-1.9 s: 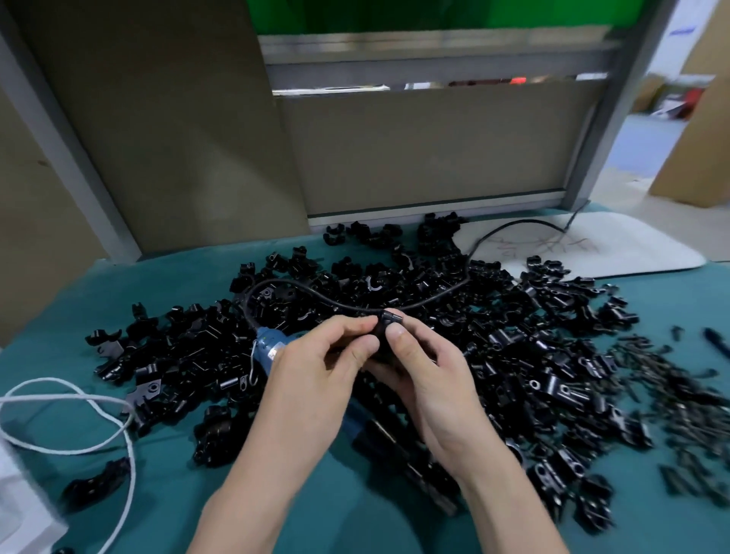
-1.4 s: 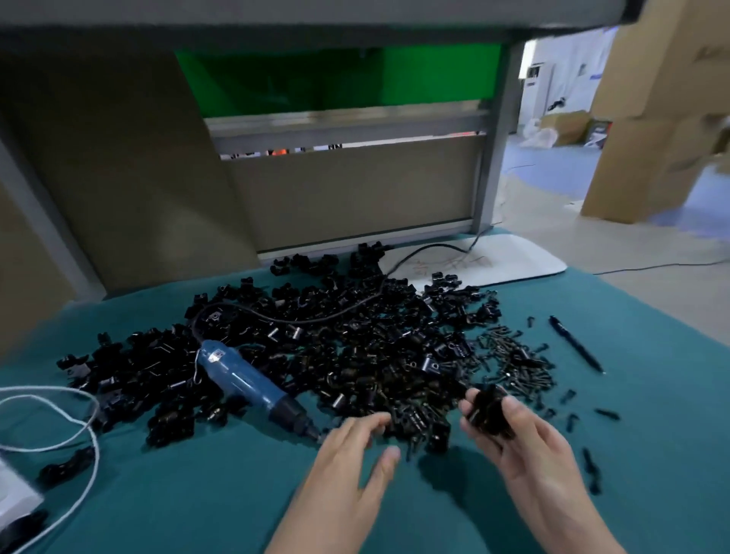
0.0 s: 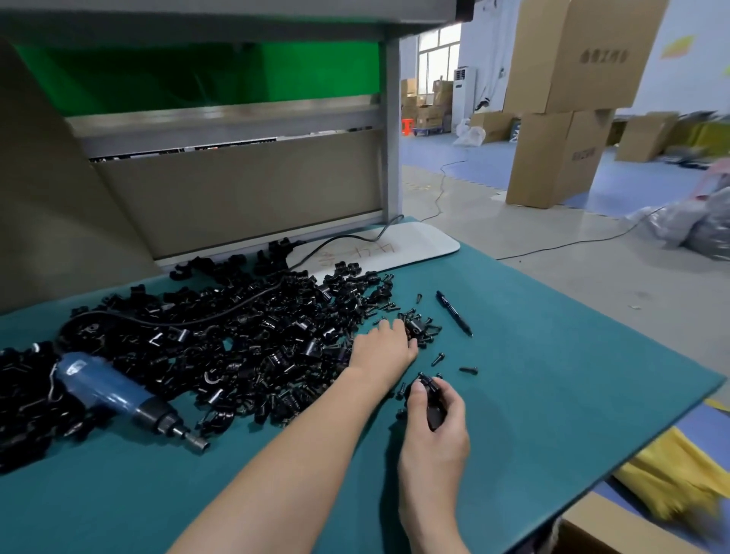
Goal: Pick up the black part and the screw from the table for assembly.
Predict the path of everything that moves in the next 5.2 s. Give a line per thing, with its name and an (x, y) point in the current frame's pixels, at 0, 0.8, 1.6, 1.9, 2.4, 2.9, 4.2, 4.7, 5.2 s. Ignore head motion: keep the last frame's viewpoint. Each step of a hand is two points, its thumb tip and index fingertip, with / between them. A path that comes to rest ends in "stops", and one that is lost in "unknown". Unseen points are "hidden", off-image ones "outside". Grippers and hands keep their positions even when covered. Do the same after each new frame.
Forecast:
black metal clamp: (430, 402) (401, 403) (261, 451) (261, 458) (262, 459) (260, 461) (364, 388) (384, 391) (286, 430)
left hand: (412, 335)/(392, 329) (340, 347)/(347, 338) (238, 434)/(242, 425) (236, 431)/(245, 454) (234, 431)/(243, 459) (237, 442)/(242, 451) (286, 434)/(292, 423) (323, 392)/(324, 376) (260, 440)/(259, 425)
right hand: (419, 382)/(425, 382) (395, 385)/(395, 379) (251, 436)/(251, 420) (252, 452)/(235, 437) (250, 452)/(239, 436) (245, 458)/(240, 437) (373, 372)/(359, 370) (394, 372)/(375, 366) (286, 410)/(269, 411)

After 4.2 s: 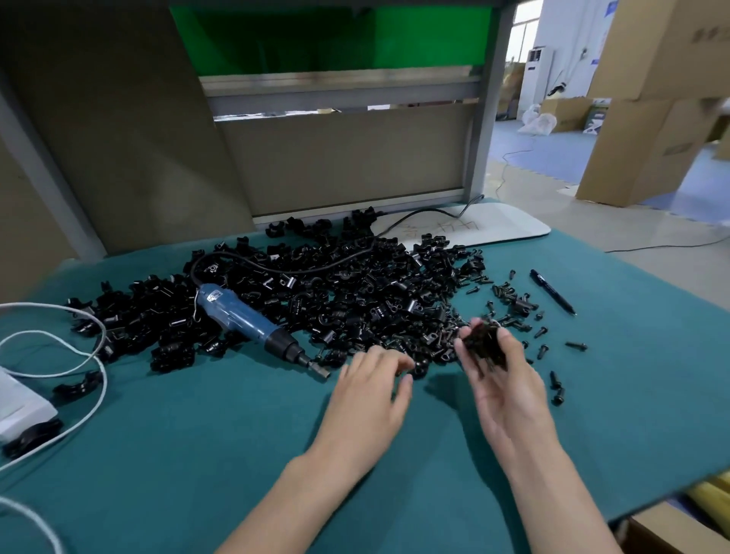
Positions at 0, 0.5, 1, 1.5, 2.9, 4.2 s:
black metal clamp: (485, 343) (503, 348) (417, 368) (411, 374) (410, 373) (366, 327)
left hand: (410, 373)/(414, 364) (432, 345)/(432, 331) (389, 373)/(391, 359) (398, 382)/(400, 384) (394, 377)/(394, 390) (261, 318)/(235, 329)
right hand: (497, 329)/(479, 326) (519, 331)/(493, 325) (418, 349)/(398, 349) (410, 358)/(394, 350) (409, 359)/(394, 351) (372, 315)/(352, 311)

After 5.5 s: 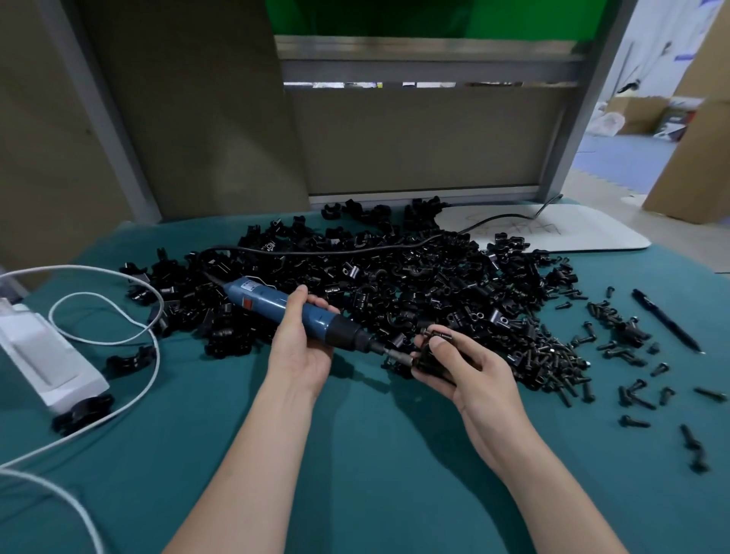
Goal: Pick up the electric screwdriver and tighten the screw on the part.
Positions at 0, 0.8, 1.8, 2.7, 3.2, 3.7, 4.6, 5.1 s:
right hand: (434, 339)/(424, 329) (441, 338)/(430, 324) (441, 340)/(430, 324) (416, 354)/(418, 328) (418, 368)/(418, 344) (418, 368)/(419, 342) (425, 361)/(421, 338) (424, 364)/(421, 340)

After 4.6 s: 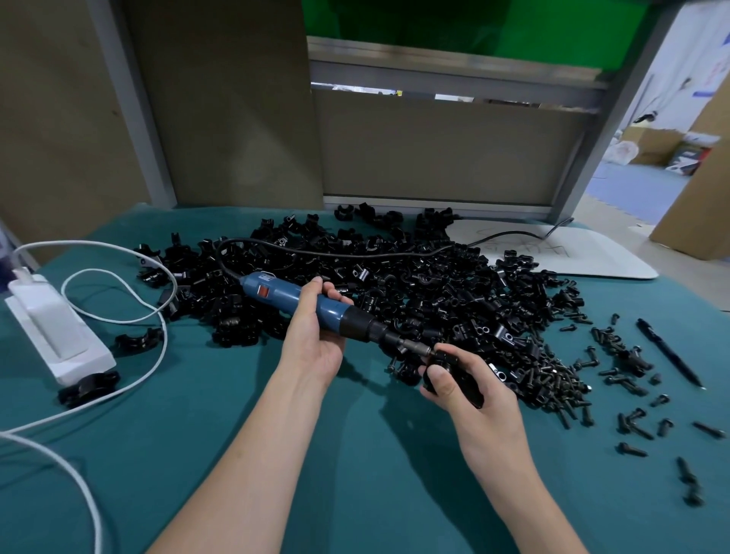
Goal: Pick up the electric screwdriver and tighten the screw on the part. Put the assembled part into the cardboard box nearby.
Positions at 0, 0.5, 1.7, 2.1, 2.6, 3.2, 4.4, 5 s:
black metal clamp: (452, 376) (450, 376) (450, 375) (459, 386) (463, 414) outside hidden hidden
blue electric screwdriver: (322, 310) (323, 310) (331, 303) (325, 306) (323, 330) stops
handful of black clamp parts: hidden hidden hidden hidden hidden hidden (222, 328) (238, 321)
left hand: (329, 278)/(324, 285) (331, 279)/(325, 285) (303, 283)/(326, 279) (315, 296)/(324, 289) (366, 350)/(369, 324) outside/(686, 527) (275, 360)/(224, 317) (260, 332)/(247, 314)
right hand: (432, 369)/(429, 346) (431, 372)/(428, 348) (432, 366)/(433, 343) (476, 350)/(447, 349) (494, 362)/(458, 360) outside/(700, 494) (385, 370)/(395, 344) (448, 350)/(430, 334)

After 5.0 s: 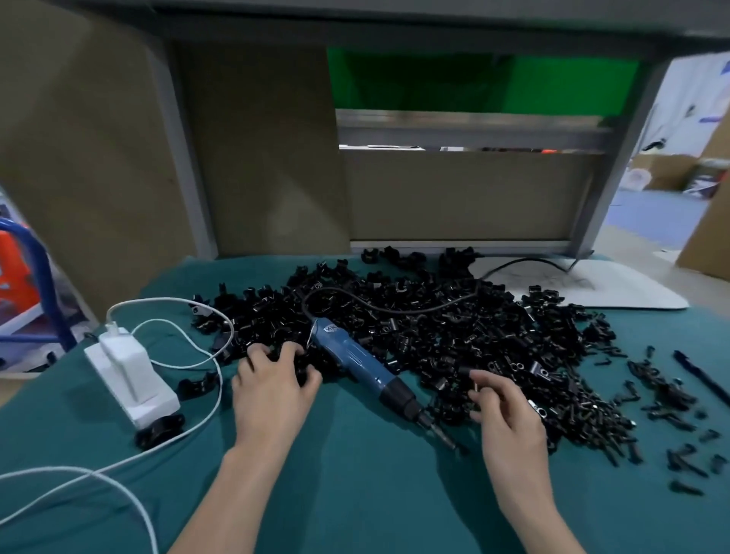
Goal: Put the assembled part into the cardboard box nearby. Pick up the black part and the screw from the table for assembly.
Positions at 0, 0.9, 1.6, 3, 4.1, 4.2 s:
handful of black clamp parts: (285, 363) (258, 372) (278, 370) hidden hidden hidden
left hand: (306, 373)/(292, 357) (250, 346)/(273, 343) (252, 333)/(271, 336) (278, 355)/(264, 363) (405, 385)/(407, 375) (411, 395)/(412, 374)
right hand: (487, 386)/(469, 371) (489, 395)/(467, 379) (491, 395)/(469, 381) (488, 395)/(466, 382) (442, 407)/(431, 380) (443, 402)/(438, 371)

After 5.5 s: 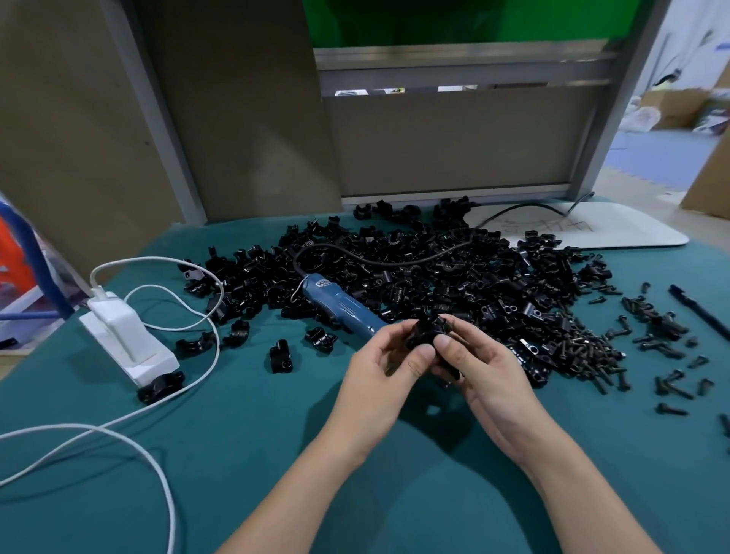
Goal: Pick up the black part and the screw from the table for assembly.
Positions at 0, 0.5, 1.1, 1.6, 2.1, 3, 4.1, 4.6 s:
black clamp half: (422, 335) (423, 338) (426, 342) (436, 342) (508, 347) (626, 367) (535, 400) (534, 398)
black clamp half: (437, 332) (437, 336) (440, 339) (449, 339) (519, 345) (636, 368) (559, 407) (559, 406)
left hand: (427, 346)/(422, 325) (432, 354)/(432, 334) (432, 360)/(431, 349) (447, 359)/(447, 355) (447, 360)/(436, 334) (573, 332)/(568, 322) (491, 374)/(494, 374) (495, 372)/(490, 372)
right hand: (443, 339)/(431, 313) (442, 344)/(429, 317) (442, 347)/(428, 324) (455, 335)/(431, 320) (525, 334)/(499, 321) (645, 354)/(618, 348) (523, 404)/(510, 379) (521, 404)/(508, 378)

